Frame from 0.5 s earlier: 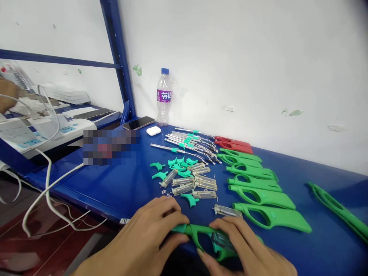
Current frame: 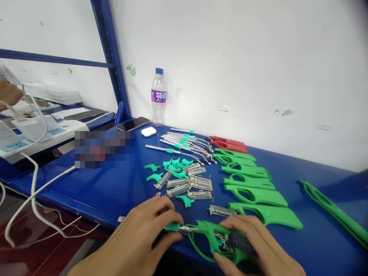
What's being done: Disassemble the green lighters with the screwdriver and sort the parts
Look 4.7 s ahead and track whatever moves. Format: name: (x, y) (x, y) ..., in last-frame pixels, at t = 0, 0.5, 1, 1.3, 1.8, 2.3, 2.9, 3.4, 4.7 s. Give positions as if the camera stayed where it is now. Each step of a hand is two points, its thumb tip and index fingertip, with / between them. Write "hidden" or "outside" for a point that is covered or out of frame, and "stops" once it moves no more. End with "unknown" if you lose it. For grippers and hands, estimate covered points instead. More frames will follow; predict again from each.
purple-handled screwdriver: hidden (339, 242) (279, 266) (263, 256) (258, 251) (258, 250) (263, 252) (256, 252) (260, 262)
green lighter top shell: (266, 230) (317, 225) (335, 241) stops
green lighter bottom shell: (214, 251) (225, 246) (228, 246) (226, 244) (220, 242) (221, 241) (230, 247) (229, 248) (233, 245)
teal lighter trigger: hidden (212, 239) (214, 238) (213, 237) (150, 165) stops
metal nozzle tube with teal collar: (164, 226) (163, 225) (143, 217) (144, 214) (162, 218) (162, 218) (155, 218) (154, 218) (157, 219)
left hand: (176, 228)/(184, 227) (177, 226)/(186, 218) (194, 226)/(204, 229) (194, 224)/(203, 230) (137, 161)/(137, 159) (156, 171)/(159, 169) (222, 228)/(227, 236) (197, 225)/(226, 229) (213, 225)/(230, 236)

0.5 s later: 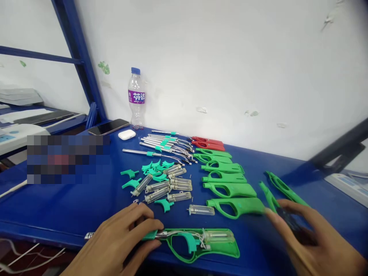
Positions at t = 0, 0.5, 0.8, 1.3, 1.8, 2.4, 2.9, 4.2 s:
purple-handled screwdriver: (292, 223) (248, 255) (236, 248) (233, 244) (232, 243) (236, 245) (230, 245) (232, 255)
green lighter top shell: (277, 211) (290, 222) stops
green lighter bottom shell: (201, 246) (205, 245) (203, 243) (199, 242) (199, 241) (206, 246) (205, 247) (208, 243)
teal lighter trigger: (189, 242) (191, 240) (190, 239) (124, 172) stops
metal nozzle tube with teal collar: (141, 235) (116, 230) (118, 227) (137, 228) (137, 228) (130, 230) stops
left hand: (154, 234)/(164, 224) (171, 231)/(182, 232) (171, 229)/(181, 234) (107, 169)/(110, 166) (131, 178)/(135, 175) (198, 229)/(204, 235) (176, 229)/(203, 229) (189, 227)/(206, 235)
right hand: (266, 211)/(276, 205) (233, 238)/(227, 231) (224, 241)/(216, 232) (225, 241)/(215, 230) (224, 239)/(216, 231) (227, 241)/(219, 231) (229, 238)/(209, 227) (233, 243)/(207, 230)

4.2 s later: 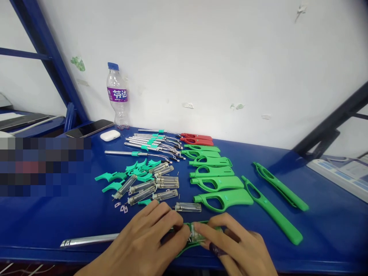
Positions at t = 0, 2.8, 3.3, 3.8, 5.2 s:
purple-handled screwdriver: (217, 249) hidden hidden (224, 240) (255, 269)
green lighter bottom shell: (192, 241) (181, 229) stops
metal nozzle tube with teal collar: (109, 238) (112, 116) (111, 135) hidden (111, 147)
clear lighter gas tank: (200, 232) hidden hidden (211, 223) (202, 219)
left hand: (170, 227)/(189, 233) (120, 119)/(133, 116) (118, 139)/(115, 133) (133, 138)/(133, 126) (192, 215)/(193, 225)

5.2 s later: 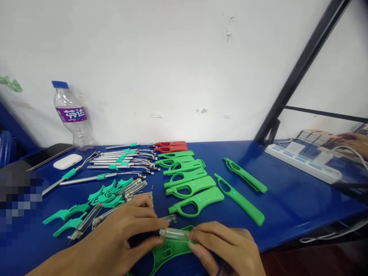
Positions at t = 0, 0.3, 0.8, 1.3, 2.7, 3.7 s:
purple-handled screwdriver: (225, 270) (215, 273) (231, 273) hidden (275, 229) (260, 231)
green lighter top shell: (240, 199) (240, 199) (240, 199) (240, 199) (234, 217) (236, 205)
green lighter bottom shell: (167, 251) (167, 251) (172, 263) hidden (238, 184) (238, 184)
clear lighter gas tank: (175, 235) (172, 231) (167, 225) (177, 244) (172, 239) (173, 239)
left hand: (164, 233)/(167, 244) (160, 230)/(171, 230) (158, 223)/(164, 226) (165, 240)/(172, 233) (165, 234)/(167, 237) (164, 237)/(170, 238)
right hand: (194, 244)/(188, 240) (188, 263)/(188, 238) (197, 273)/(200, 261) unknown

